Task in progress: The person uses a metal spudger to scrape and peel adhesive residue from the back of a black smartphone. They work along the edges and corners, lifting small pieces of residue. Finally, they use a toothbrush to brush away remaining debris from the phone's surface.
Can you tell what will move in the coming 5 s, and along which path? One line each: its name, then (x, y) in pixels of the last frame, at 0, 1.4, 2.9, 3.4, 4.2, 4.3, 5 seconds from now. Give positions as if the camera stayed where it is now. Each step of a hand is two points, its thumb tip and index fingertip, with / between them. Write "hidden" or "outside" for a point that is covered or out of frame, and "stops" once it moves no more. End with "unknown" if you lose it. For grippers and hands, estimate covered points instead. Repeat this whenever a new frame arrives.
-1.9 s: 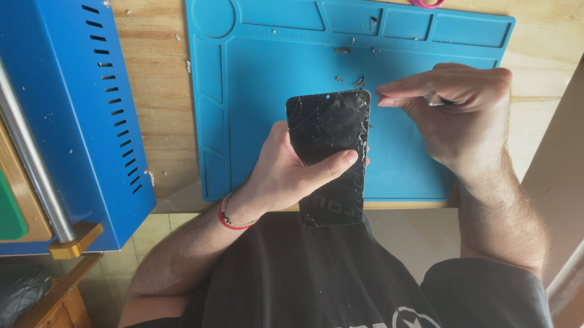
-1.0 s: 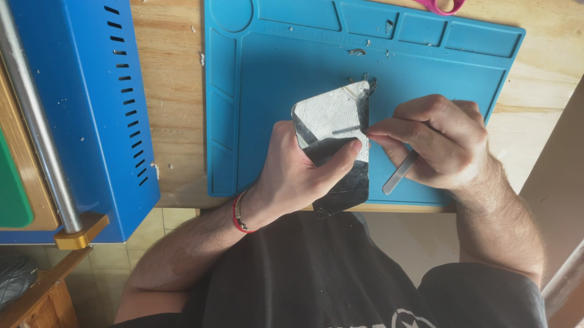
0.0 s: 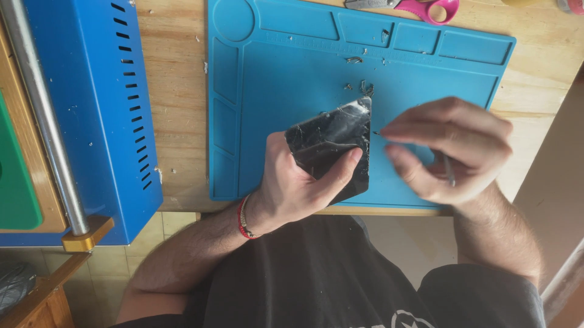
black smartphone with cracked screen: (335, 149) (312, 148) (336, 148) (340, 152) (339, 151) (337, 150) (344, 145)
metal scalpel-like spudger: (447, 164) (413, 117) (461, 75) (434, 75) (438, 79) (465, 72) (406, 138)
left hand: (359, 152)/(349, 150) (271, 142)/(314, 144) (355, 141)/(326, 97) (360, 142)/(339, 97) (357, 140)/(335, 97) (354, 140)/(326, 99) (360, 149)/(340, 107)
right hand: (395, 132)/(386, 131) (408, 96)/(384, 105) (406, 95)/(442, 80) (396, 101)/(414, 83) (404, 107)/(419, 92) (431, 83)/(449, 75) (374, 132)/(385, 139)

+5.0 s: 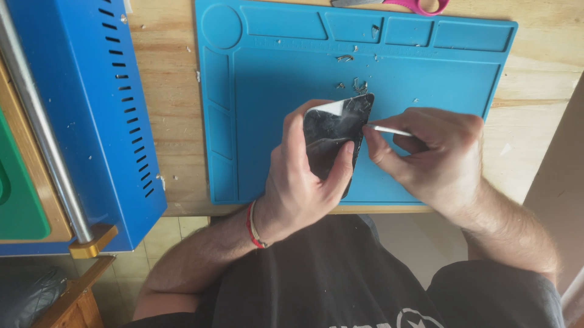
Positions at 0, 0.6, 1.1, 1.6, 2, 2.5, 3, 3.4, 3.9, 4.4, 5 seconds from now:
black smartphone with cracked screen: (336, 144) (340, 123) (324, 124) (326, 120) (317, 119) (343, 137) (347, 137) (347, 137) (344, 146) (343, 151) (353, 150)
metal scalpel-like spudger: (401, 133) (409, 59) (440, 82) (457, 58) (454, 67) (476, 79) (485, 76) (483, 75) (481, 88) (474, 98) (451, 107)
left hand: (352, 146)/(329, 105) (356, 122)/(329, 63) (338, 125)/(297, 62) (353, 122)/(315, 70) (341, 115)/(293, 68) (367, 141)/(332, 102) (369, 142)/(331, 109) (368, 142)/(331, 109) (358, 135)/(334, 113) (357, 137)/(339, 134) (359, 132)/(347, 129)
right hand: (368, 129)/(381, 135) (400, 70)/(400, 72) (389, 94)/(386, 94) (440, 60)/(426, 74) (385, 110)/(400, 91) (404, 99)/(413, 95) (420, 88)/(425, 88) (411, 93)/(419, 91) (399, 107)/(405, 106) (393, 114)/(407, 112) (392, 110)/(402, 111)

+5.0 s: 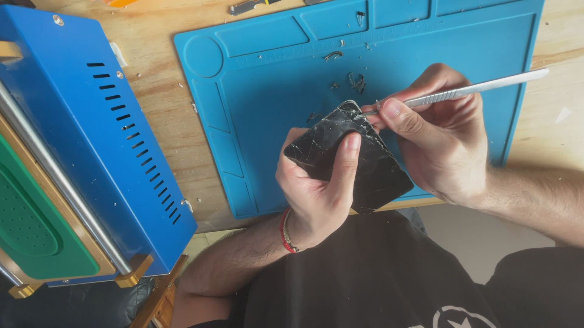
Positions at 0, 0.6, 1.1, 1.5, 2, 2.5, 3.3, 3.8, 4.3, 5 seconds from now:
black smartphone with cracked screen: (349, 158) (342, 159) (345, 156) (348, 155) (341, 158) (330, 160) (305, 175) (306, 185) (302, 178) (314, 176)
metal scalpel-like spudger: (456, 93) (431, 99) (428, 96) (423, 90) (433, 80) (448, 74) (429, 74) (427, 83) (495, 33) (438, 66)
left hand: (352, 139)/(341, 136) (331, 139)/(324, 133) (339, 138)/(331, 126) (345, 137)/(335, 124) (348, 142)/(337, 137) (345, 143)/(339, 129) (329, 159)/(324, 150) (334, 173)/(326, 170) (328, 158)/(335, 139) (336, 155)/(340, 136)
right hand: (387, 107)/(399, 106) (400, 103)/(392, 97) (399, 102)/(398, 99) (397, 96)/(396, 94) (409, 83)/(405, 85) (417, 85)/(412, 81) (389, 99)/(390, 92) (383, 118)/(380, 110) (501, 24)/(486, 37) (382, 97)/(409, 83)

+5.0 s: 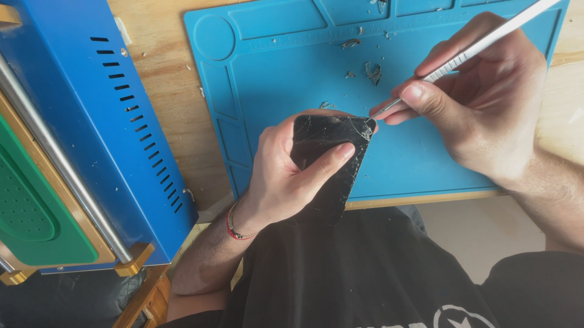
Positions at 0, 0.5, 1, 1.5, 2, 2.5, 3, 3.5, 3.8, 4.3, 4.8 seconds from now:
black smartphone with cracked screen: (328, 166) (328, 168) (328, 176) (332, 176) (327, 167) (339, 158) (354, 156) (368, 158) (367, 157) (382, 158) (372, 160)
metal scalpel-like spudger: (465, 56) (432, 69) (418, 79) (411, 81) (474, 41) (405, 163) (486, 121) (486, 105) (492, 148) (491, 119) (471, 116)
left hand: (353, 144)/(356, 126) (355, 144)/(352, 142) (362, 152)/(356, 150) (365, 151)/(359, 148) (344, 133)/(339, 125) (337, 132)/(337, 112) (361, 146)/(361, 117) (382, 152)/(381, 122) (380, 152)/(379, 121) (396, 154)/(397, 123) (382, 151)/(383, 121)
right hand: (403, 86)/(433, 73) (385, 107)/(410, 87) (382, 126)/(398, 113) (383, 128)/(393, 114) (445, 71)/(424, 75) (363, 128)/(366, 107) (381, 130)/(393, 109) (398, 128)/(408, 119) (399, 132)/(409, 108) (411, 127)/(424, 124) (396, 136)/(413, 121)

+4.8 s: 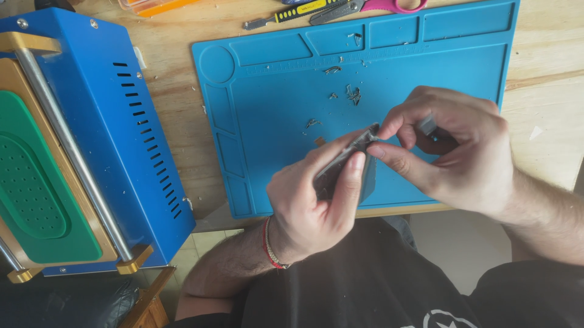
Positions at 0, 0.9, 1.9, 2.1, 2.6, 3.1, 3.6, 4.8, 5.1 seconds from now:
black smartphone with cracked screen: (348, 166) (351, 168) (310, 185) (306, 182) (308, 184) (316, 187) stops
metal scalpel-like spudger: (429, 129) (394, 144) (390, 91) (379, 97) (414, 80) (390, 129) (399, 93) (382, 133) (381, 130)
left hand: (355, 158)/(356, 133) (353, 145)/(351, 129) (314, 154)/(316, 144) (308, 148)/(307, 138) (312, 149)/(311, 139) (328, 157)/(329, 150) (332, 156)/(330, 156) (330, 152)/(327, 146) (330, 152)/(328, 148)
right hand: (369, 147)/(383, 134) (376, 143)/(384, 132) (349, 108)/(368, 109) (366, 98)/(351, 95) (361, 93)/(375, 97) (356, 137)/(361, 151) (370, 109)/(365, 119) (339, 159)/(344, 132) (343, 152)/(348, 128)

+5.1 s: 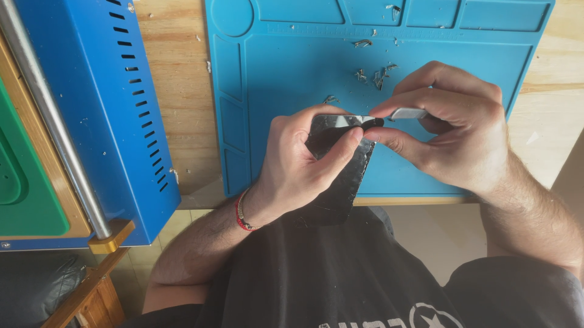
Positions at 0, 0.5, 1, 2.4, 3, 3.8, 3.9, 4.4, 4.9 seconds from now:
black smartphone with cracked screen: (339, 165) (340, 151) (353, 149) (358, 153) (353, 156) (352, 159) (352, 159) (351, 160) (345, 170)
metal scalpel-like spudger: (416, 114) (486, 73) (466, 77) (460, 85) (468, 79) (459, 77) (459, 77) (457, 78) (458, 69)
left hand: (360, 132)/(355, 127) (346, 119)/(341, 110) (353, 122)/(343, 119) (355, 120)/(341, 131) (354, 122)/(343, 131) (356, 122)/(343, 133) (357, 122)/(343, 134) (357, 123)/(346, 134) (364, 131)/(352, 140)
right hand: (369, 134)/(377, 108) (439, 94)/(469, 75) (419, 90)/(421, 87) (418, 90)/(428, 92) (421, 87)/(428, 85) (411, 92)/(421, 88) (409, 92)/(418, 89) (406, 94)/(416, 90) (410, 91)/(417, 91)

